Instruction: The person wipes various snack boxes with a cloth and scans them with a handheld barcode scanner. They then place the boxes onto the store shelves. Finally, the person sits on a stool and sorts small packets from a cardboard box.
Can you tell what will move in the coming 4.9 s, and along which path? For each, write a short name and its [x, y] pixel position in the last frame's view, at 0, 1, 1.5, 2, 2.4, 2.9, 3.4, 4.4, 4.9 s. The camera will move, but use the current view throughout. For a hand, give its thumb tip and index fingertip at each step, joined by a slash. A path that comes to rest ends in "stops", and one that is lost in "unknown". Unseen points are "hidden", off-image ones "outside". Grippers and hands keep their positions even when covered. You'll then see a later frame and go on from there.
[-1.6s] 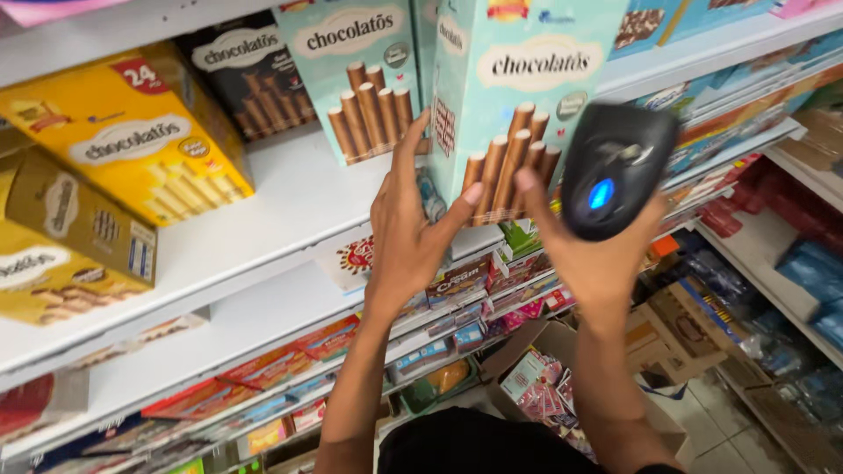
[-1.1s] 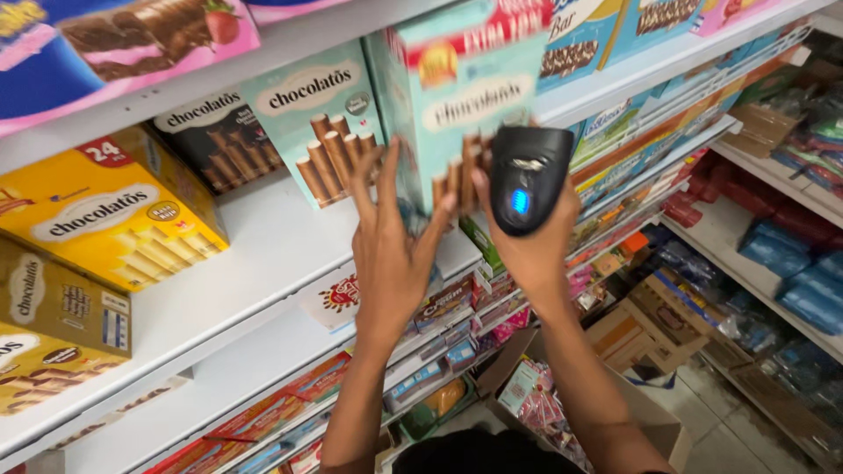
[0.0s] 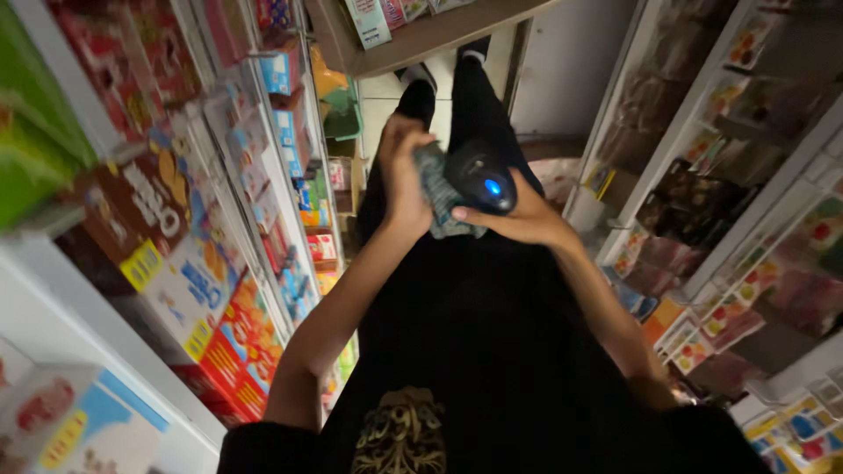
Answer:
mint green Chocolatos box: [367, 20] [371, 2] [483, 7] [623, 284] [615, 463] outside outside [586, 430] [626, 461]
black handheld barcode scanner: [482, 179] [552, 145] [606, 212] [613, 412] outside outside outside outside outside
blue and white checked cloth: [441, 192] [509, 128] [551, 182] [692, 399] outside outside outside outside outside
left hand: [429, 141]/[421, 136] [399, 5]/outside [455, 18]/outside [636, 247]/[631, 255] [677, 432]/[662, 446] [632, 463]/[617, 455] outside [656, 402]/[646, 389] [669, 451]/[710, 390]
right hand: [455, 215]/[461, 196] [517, 145]/[538, 136] [575, 203]/[603, 194] [597, 422]/[633, 412] outside outside outside outside outside

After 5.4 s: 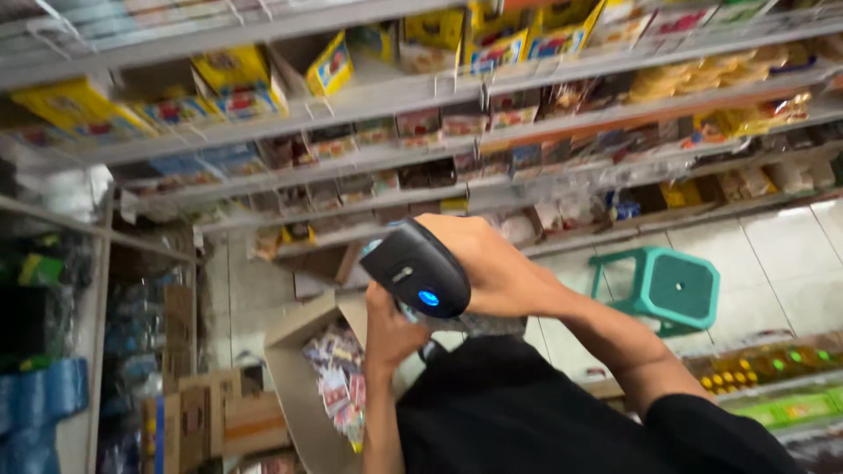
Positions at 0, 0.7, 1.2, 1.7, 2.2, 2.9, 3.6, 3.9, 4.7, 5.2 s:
mint green Chocolatos box: [411, 309] [434, 304] [435, 305] [415, 298] [467, 267] [583, 181] [517, 201] [553, 223] outside outside
black handheld barcode scanner: [416, 269] [454, 230] [457, 225] [424, 227] [495, 199] [615, 142] [570, 142] [614, 196] outside outside
blue and white checked cloth: [481, 323] [456, 287] [487, 320] [454, 295] [497, 255] [604, 174] [553, 207] [590, 251] outside outside
left hand: [443, 299]/[420, 259] [461, 305]/[431, 259] [465, 314]/[423, 264] [443, 303]/[391, 269] [493, 273]/[459, 229] [604, 201]/[577, 146] [531, 226]/[517, 162] [561, 256]/[575, 188] outside outside
right hand: [426, 292]/[411, 245] [453, 254]/[451, 208] [458, 249]/[455, 211] [425, 248]/[418, 211] [492, 221]/[495, 183] [605, 153]/[615, 131] [552, 164]/[565, 142] [596, 215]/[618, 183] outside outside

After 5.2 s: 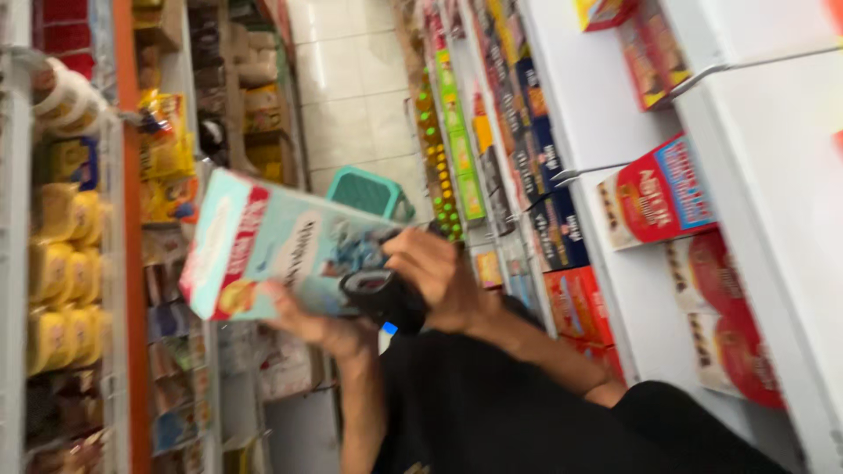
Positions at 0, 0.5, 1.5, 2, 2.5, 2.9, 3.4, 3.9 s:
mint green Chocolatos box: [290, 253] [357, 317] outside outside outside outside outside [308, 340]
black handheld barcode scanner: [385, 300] [364, 265] outside outside outside outside outside [377, 302]
blue and white checked cloth: [358, 250] [400, 347] outside outside outside outside outside outside
left hand: [278, 285]/[267, 254] [338, 296]/[341, 265] outside outside outside outside outside [318, 443]/[265, 380]
right hand: [385, 284]/[394, 267] [354, 286]/[361, 242] outside outside outside outside outside [352, 371]/[354, 316]

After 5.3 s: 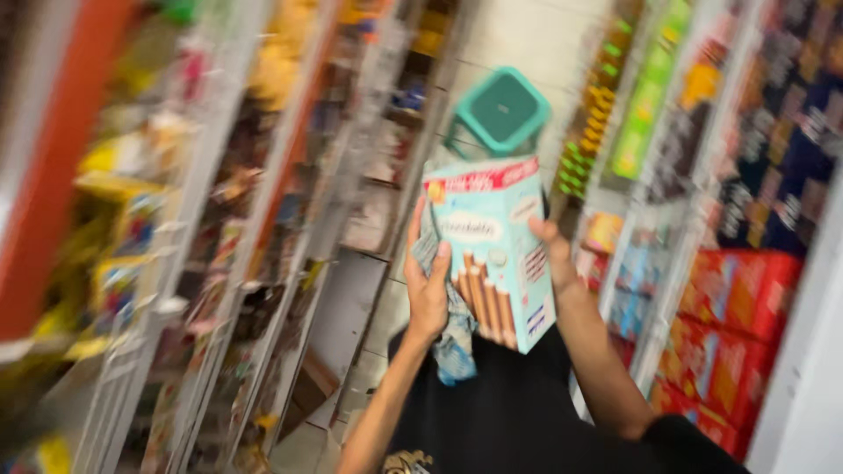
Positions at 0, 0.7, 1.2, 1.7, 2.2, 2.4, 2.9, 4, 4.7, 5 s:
mint green Chocolatos box: [490, 250] [393, 372] [380, 465] [411, 403] [518, 162] [504, 140] [457, 139] [441, 159] [402, 162] [368, 243]
black handheld barcode scanner: [544, 211] [388, 310] [330, 404] [378, 335] [571, 114] [545, 79] [508, 85] [454, 95] [459, 130] [461, 135]
blue and white checked cloth: [448, 323] [316, 396] outside [335, 407] [478, 220] [486, 161] [490, 251] [506, 235] [470, 227] [450, 276]
left hand: [448, 242]/[421, 199] [322, 418]/[287, 371] outside [297, 438]/[308, 402] [482, 233]/[471, 188] [503, 199]/[491, 152] [417, 202]/[425, 175] [473, 166]/[423, 155] [417, 190]/[384, 184] [351, 267]/[357, 235]
right hand: [530, 225]/[500, 216] [385, 366]/[376, 331] [345, 463]/[327, 431] [394, 398]/[369, 356] [544, 150]/[518, 129] [521, 123]/[512, 95] [468, 137]/[466, 107] [440, 138]/[434, 120] [443, 197]/[440, 139] [457, 177]/[452, 167]

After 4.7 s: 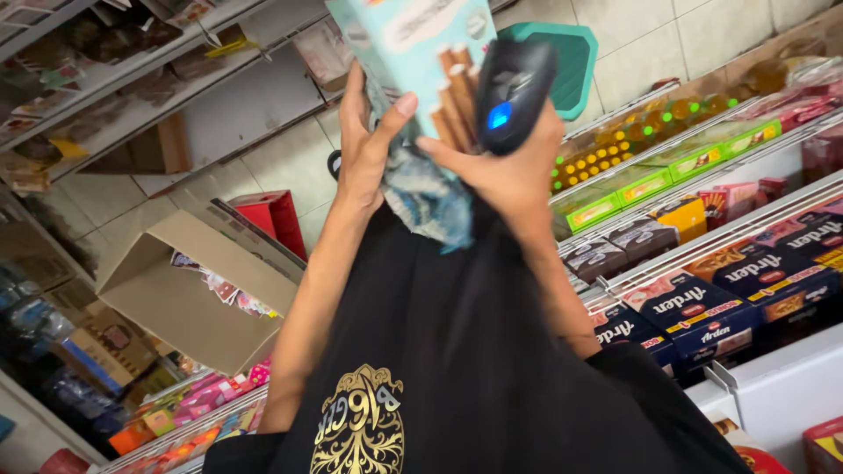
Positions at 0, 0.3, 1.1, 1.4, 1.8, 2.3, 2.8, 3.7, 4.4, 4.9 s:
mint green Chocolatos box: [421, 59] [308, 100] [221, 235] [94, 329] outside outside outside outside outside hidden
black handheld barcode scanner: [511, 95] [507, 104] [217, 203] [85, 291] outside outside outside outside outside [62, 377]
blue and white checked cloth: [424, 191] [362, 210] [290, 291] [189, 385] outside outside outside outside outside [96, 362]
left hand: [408, 106]/[381, 55] [265, 110]/[304, 77] [204, 281]/[213, 235] [102, 381]/[91, 361] outside outside outside outside outside [92, 408]/[114, 387]
right hand: [427, 146]/[484, 82] [459, 143]/[465, 123] [239, 247]/[227, 210] [148, 338]/[111, 288] outside outside outside outside outside [106, 361]/[91, 358]

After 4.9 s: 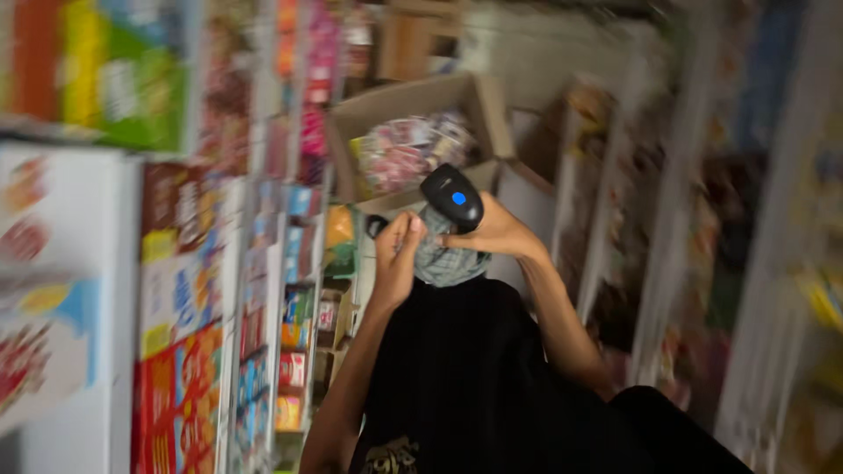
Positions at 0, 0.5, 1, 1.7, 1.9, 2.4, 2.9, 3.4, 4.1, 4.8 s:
black handheld barcode scanner: [452, 196] [622, 319] [646, 343] outside outside hidden hidden hidden hidden hidden
blue and white checked cloth: [448, 253] [559, 303] [591, 307] outside outside outside hidden hidden hidden hidden
green plastic stool: [402, 441] [402, 441] [402, 441] [402, 441] [402, 441] [402, 441] [402, 441] [402, 441] [402, 441] outside
left hand: [416, 222]/[419, 239] [555, 320]/[552, 291] [565, 303]/[568, 288] outside outside outside outside [657, 473]/outside outside outside
right hand: [441, 245]/[450, 227] [578, 322]/[593, 313] [606, 335]/[630, 330] outside outside outside outside outside outside outside

